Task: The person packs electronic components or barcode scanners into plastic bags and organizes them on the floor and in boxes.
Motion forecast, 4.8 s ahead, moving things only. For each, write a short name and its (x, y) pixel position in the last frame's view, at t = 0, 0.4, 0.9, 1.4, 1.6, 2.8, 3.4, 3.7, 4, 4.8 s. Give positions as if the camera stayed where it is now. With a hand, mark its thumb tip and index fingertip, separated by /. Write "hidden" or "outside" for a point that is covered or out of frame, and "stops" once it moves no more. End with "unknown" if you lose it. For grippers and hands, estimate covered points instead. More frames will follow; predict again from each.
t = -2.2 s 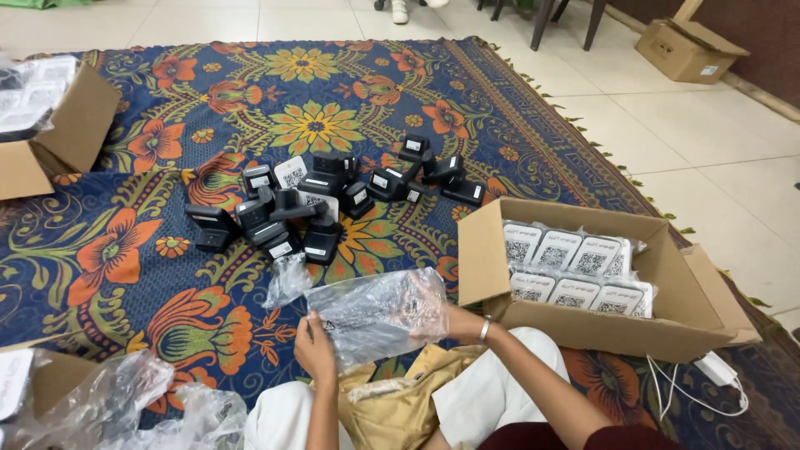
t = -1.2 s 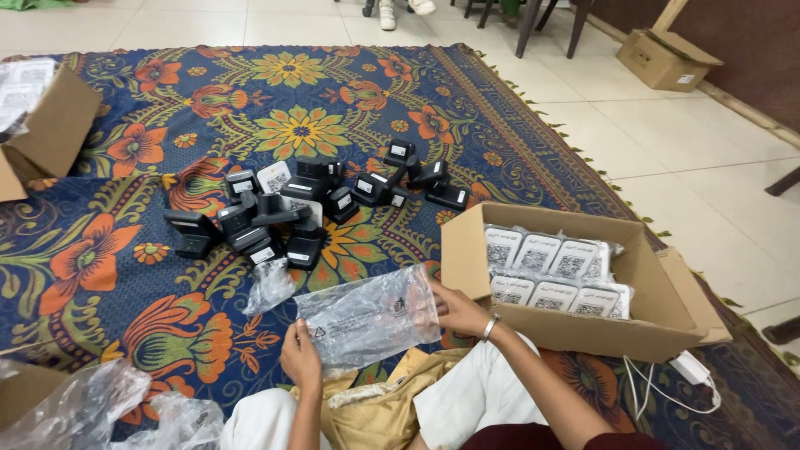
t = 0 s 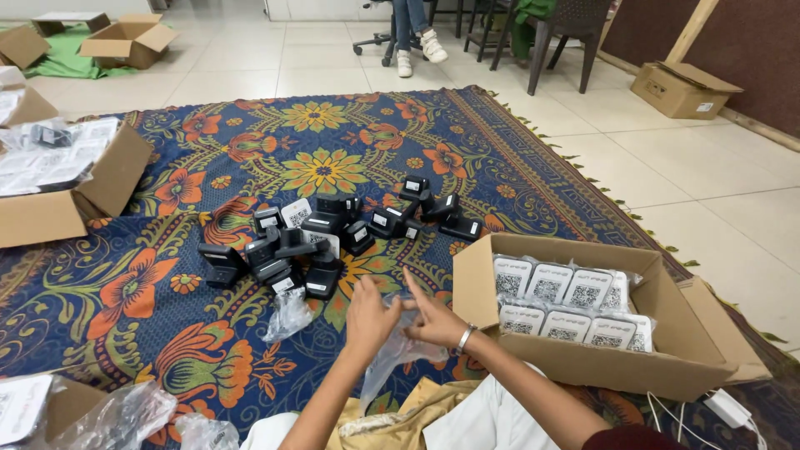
clear plastic bag: (398, 350) (387, 342) (384, 285) (418, 247) (421, 237) (402, 260) (371, 292) (373, 296) (371, 317) (362, 295)
black device with white QR code face: (460, 226) (460, 226) (460, 226) (464, 230) (449, 229) (422, 292) (362, 385) (365, 385) (363, 383) (369, 363)
black device with white QR code face: (440, 206) (440, 206) (440, 206) (440, 206) (440, 206) (418, 252) (373, 299) stops
left hand: (400, 297)/(376, 282) (365, 302)/(368, 298) (363, 274)/(369, 252) (400, 247)/(404, 222) (403, 245)/(406, 219) (381, 259)/(385, 229) (347, 285)/(352, 254) (348, 289)/(354, 256) (352, 298)/(362, 267) (349, 271)/(361, 235)
right hand: (409, 333)/(408, 267) (407, 328)/(402, 261) (443, 266)/(440, 253) (437, 231)/(451, 221) (444, 218)/(470, 193) (414, 272)/(429, 267) (372, 414)/(373, 361) (372, 426)/(386, 372) (369, 425)/(385, 369) (380, 391)/(392, 373)

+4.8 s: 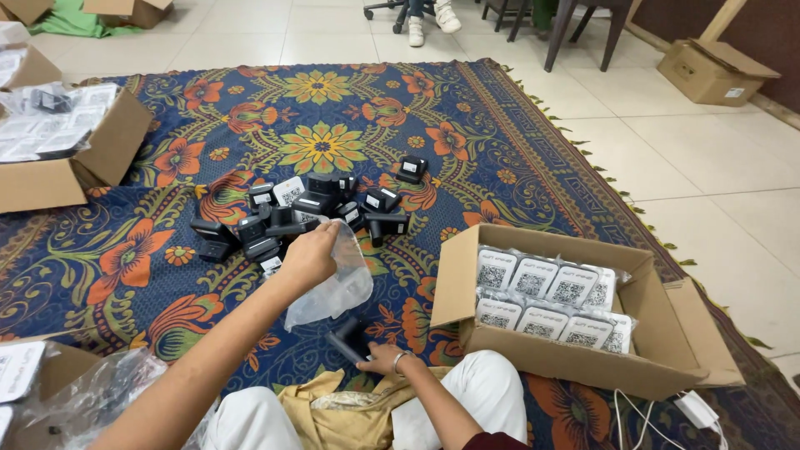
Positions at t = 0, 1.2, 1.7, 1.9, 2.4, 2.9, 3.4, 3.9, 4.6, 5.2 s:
clear plastic bag: (335, 281) (335, 288) (355, 306) (345, 305) (371, 318) (365, 349) (357, 346) (361, 345) (351, 358) (371, 361)
black device with white QR code face: (349, 341) (441, 298) (399, 286) (387, 299) (367, 309) (364, 353) (350, 365) (354, 371) (345, 369) (368, 363)
left hand: (322, 258)/(336, 222) (332, 265)/(353, 256) (357, 265)/(362, 264) (355, 277)/(364, 263) (404, 328)/(405, 310) (376, 320)/(370, 313) (336, 315)/(340, 307) (329, 328)/(314, 300) (351, 330)/(349, 326) (374, 356)/(372, 323)
right hand: (357, 368)/(372, 350) (467, 311)/(453, 308) (436, 285)/(417, 278) (423, 297)/(410, 294) (397, 317)/(395, 306) (378, 318)/(380, 311) (389, 340)/(381, 333) (394, 324)/(406, 297) (364, 323)/(357, 318) (375, 341)/(371, 341)

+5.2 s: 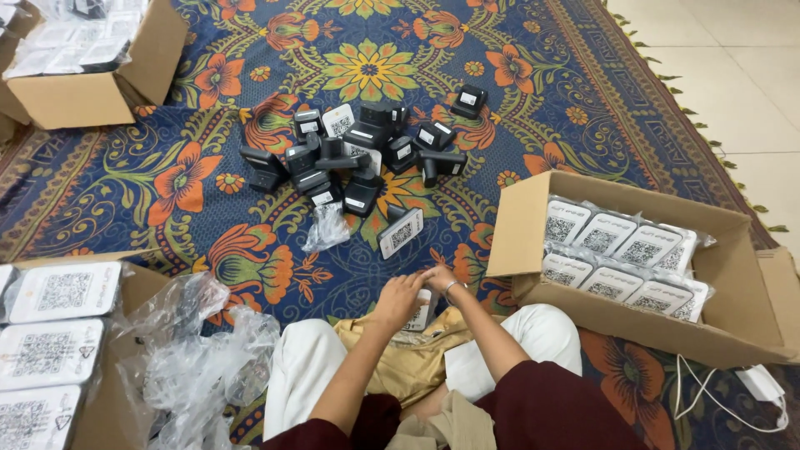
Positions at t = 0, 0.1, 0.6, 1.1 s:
clear plastic bag: (420, 307) (421, 315) (425, 291) (519, 287)
black device with white QR code face: (419, 310) (420, 317) (423, 293) (518, 291)
left hand: (430, 307)/(429, 274) (432, 307)/(429, 280) (416, 277)/(401, 273) (494, 279)/(493, 272)
right hand: (420, 285)/(416, 285) (423, 286)/(422, 285) (448, 296)/(456, 297) (535, 289)/(533, 275)

